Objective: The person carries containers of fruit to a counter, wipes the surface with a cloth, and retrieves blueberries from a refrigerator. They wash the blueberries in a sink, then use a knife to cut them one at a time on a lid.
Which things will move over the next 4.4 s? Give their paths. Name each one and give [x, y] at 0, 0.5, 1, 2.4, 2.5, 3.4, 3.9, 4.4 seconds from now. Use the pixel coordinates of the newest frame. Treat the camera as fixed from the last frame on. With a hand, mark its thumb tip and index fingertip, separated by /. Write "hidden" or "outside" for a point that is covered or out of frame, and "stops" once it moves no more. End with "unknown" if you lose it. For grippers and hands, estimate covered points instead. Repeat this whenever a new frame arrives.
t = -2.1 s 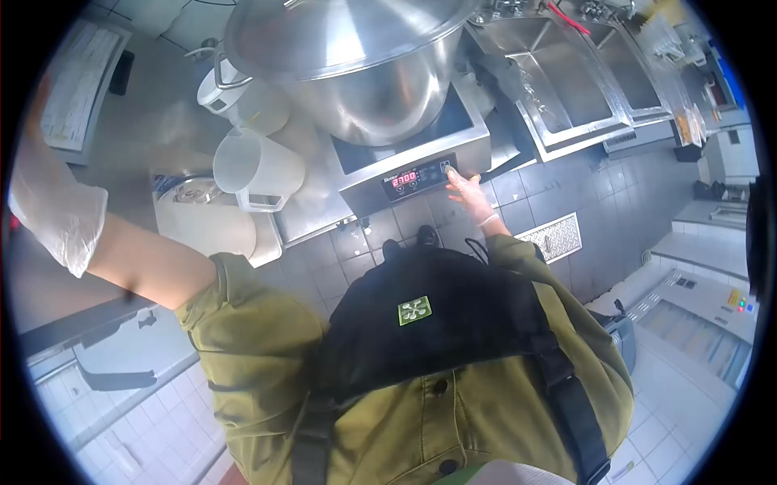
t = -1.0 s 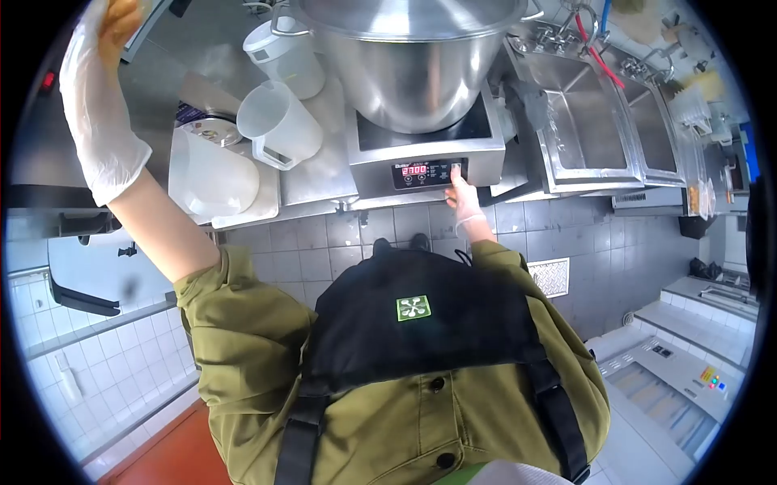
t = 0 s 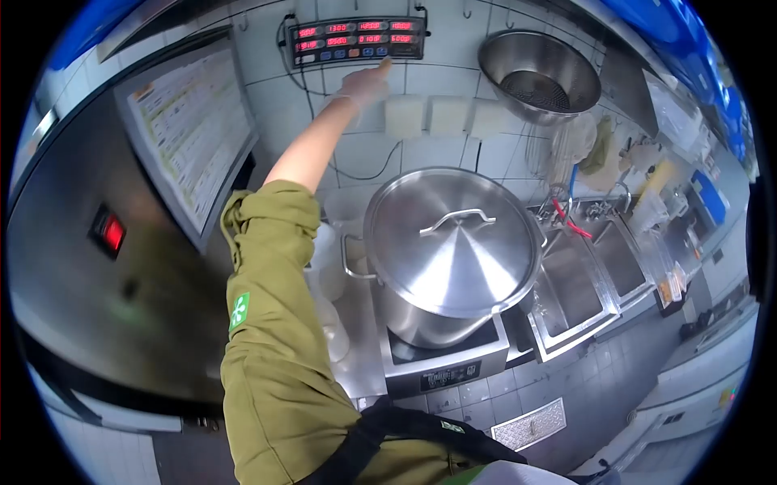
clear lidded container of orange fruit chunks: [667, 289] [667, 289] [667, 289] [673, 281] [675, 282] [605, 436] outside outside
clear lidded container of yellow mango: [676, 281] [676, 281] [676, 281] [675, 271] [675, 270] [647, 330] [435, 460] [204, 456]
left hand: [379, 85]/[383, 58] [415, 48]/[411, 37] [631, 173]/[619, 153] [676, 283]/[672, 282] [677, 284]/[674, 283] [617, 446]/[611, 447] outside unknown
right hand: [480, 414]/[474, 424] [482, 404]/[476, 413] [534, 439]/[527, 443] [680, 276]/[679, 277] [681, 275]/[680, 276] [668, 328]/[662, 328] [476, 467]/[468, 466] [192, 479]/[194, 478]

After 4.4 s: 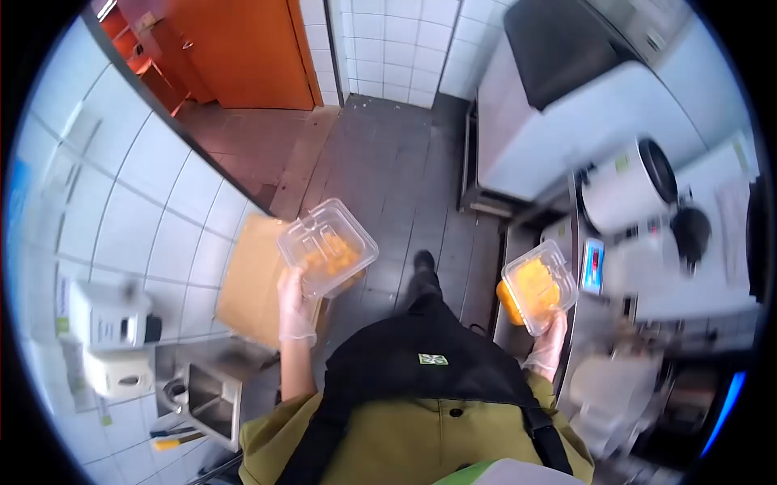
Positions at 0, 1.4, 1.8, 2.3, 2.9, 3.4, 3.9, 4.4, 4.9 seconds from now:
clear lidded container of orange fruit chunks: [327, 249] [145, 111] [104, 149] [76, 230] [63, 350] [86, 434] hidden hidden hidden
clear lidded container of yellow mango: [537, 287] [153, 61] [105, 113] [58, 210] [46, 329] [70, 417] hidden hidden hidden
left hand: [299, 267]/[300, 263] [144, 112]/[144, 113] [104, 149]/[105, 150] [77, 226]/[77, 226] [62, 348]/[62, 347] [86, 435]/[86, 435] unknown
right hand: [555, 310]/[549, 305] [165, 55]/[164, 58] [116, 108]/[116, 110] [67, 206]/[68, 211] [52, 322]/[53, 325] [72, 408]/[74, 411] unknown

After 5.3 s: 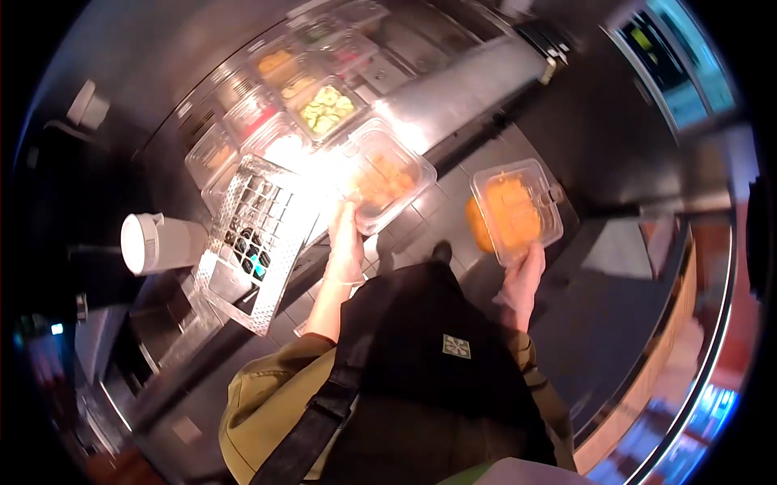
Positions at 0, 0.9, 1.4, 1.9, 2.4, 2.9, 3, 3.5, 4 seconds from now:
clear lidded container of orange fruit chunks: [382, 175] [371, 46] [378, 77] stops
clear lidded container of yellow mango: [515, 211] [445, 121] [441, 107] [409, 81] [242, 76] [235, 85] stops
left hand: [353, 203]/[355, 196] [349, 52]/[352, 51] [354, 70]/[350, 69] [357, 50]/[355, 60] [223, 75]/[223, 81] [214, 90]/[214, 89] [217, 98]/[218, 98] [235, 43]/[241, 45] [383, 351]/[369, 334]
right hand: [516, 252]/[526, 238] [464, 100]/[472, 105] [462, 83]/[462, 88] [422, 55]/[422, 59] [330, 51]/[327, 58] [353, 53]/[353, 62] [357, 51]/[356, 59] [354, 52]/[353, 62] [365, 267]/[367, 279]

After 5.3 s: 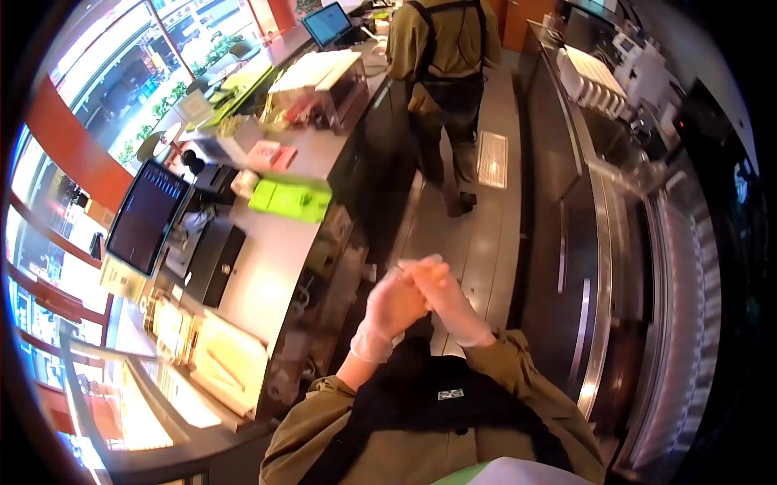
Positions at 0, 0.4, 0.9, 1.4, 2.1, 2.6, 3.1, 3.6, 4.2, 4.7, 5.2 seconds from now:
left hand: [396, 271]/[435, 260] [492, 84]/[497, 93] [477, 26]/[476, 27] [489, 0]/[488, 0] outside outside [558, 6]/[559, 7] [593, 27]/[592, 28] [655, 64]/[656, 67] [688, 108]/[688, 111] [723, 171]/[723, 174]
right hand: [423, 275]/[409, 273] [552, 136]/[543, 139] [530, 29]/[525, 31] [540, 27]/[538, 28] outside/[507, 1] [529, 3]/[529, 5] [570, 11]/[570, 11] [600, 8]/[602, 9] [645, 36]/[647, 37] [684, 70]/[686, 72] [722, 143]/[723, 145]

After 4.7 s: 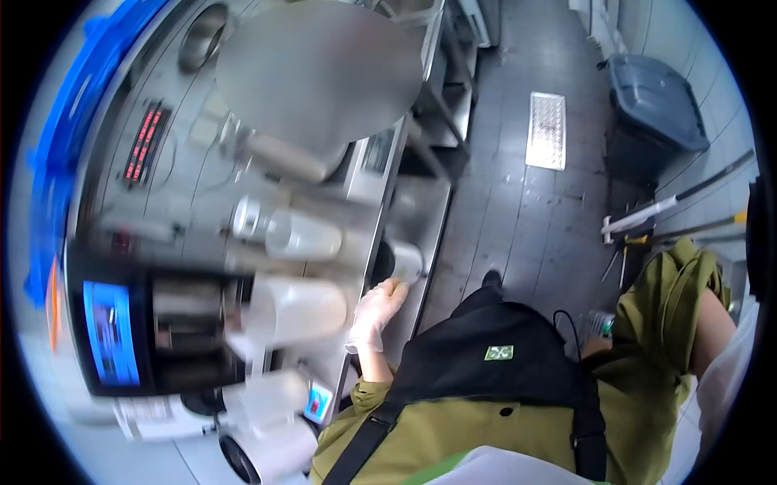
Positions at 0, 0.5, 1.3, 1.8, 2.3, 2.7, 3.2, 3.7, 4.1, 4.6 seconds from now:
left hand: [407, 285]/[399, 279] [445, 9]/[440, 15] outside outside outside outside outside outside outside outside

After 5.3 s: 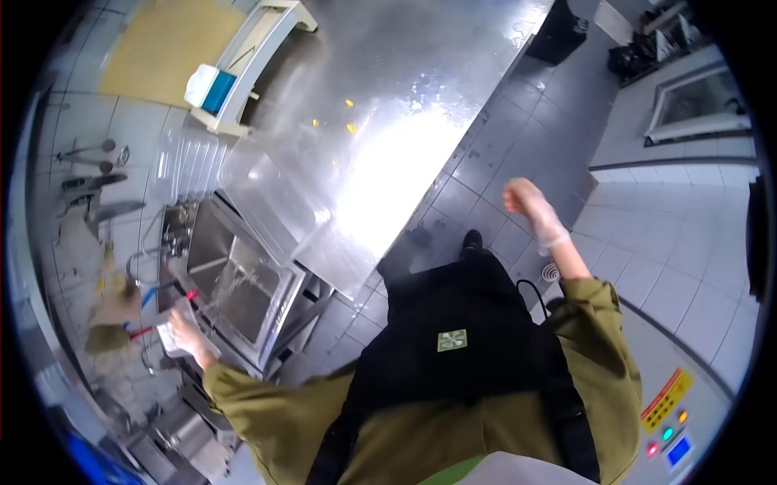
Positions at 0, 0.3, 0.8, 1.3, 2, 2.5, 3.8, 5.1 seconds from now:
empty clear square container: [180, 330] [179, 322] [367, 148] [418, 37] [414, 35] stops
dark gray cloth: [211, 372] [211, 372] [211, 372] [211, 372] [205, 375] [163, 364] [431, 95] [424, 91]
left hand: [179, 317]/[174, 313] [189, 346]/[189, 349] [331, 172]/[319, 173] [267, 348]/[267, 342] [205, 376]/[206, 378] [172, 385]/[166, 374] [314, 123]/[312, 114] [369, 120]/[362, 118]
right hand: [513, 184]/[508, 192] [546, 199]/[541, 205] [416, 140]/[401, 146] [431, 39]/[429, 50] [473, 271]/[471, 262] [257, 384]/[263, 349] [422, 114]/[420, 100] [421, 110]/[416, 98]

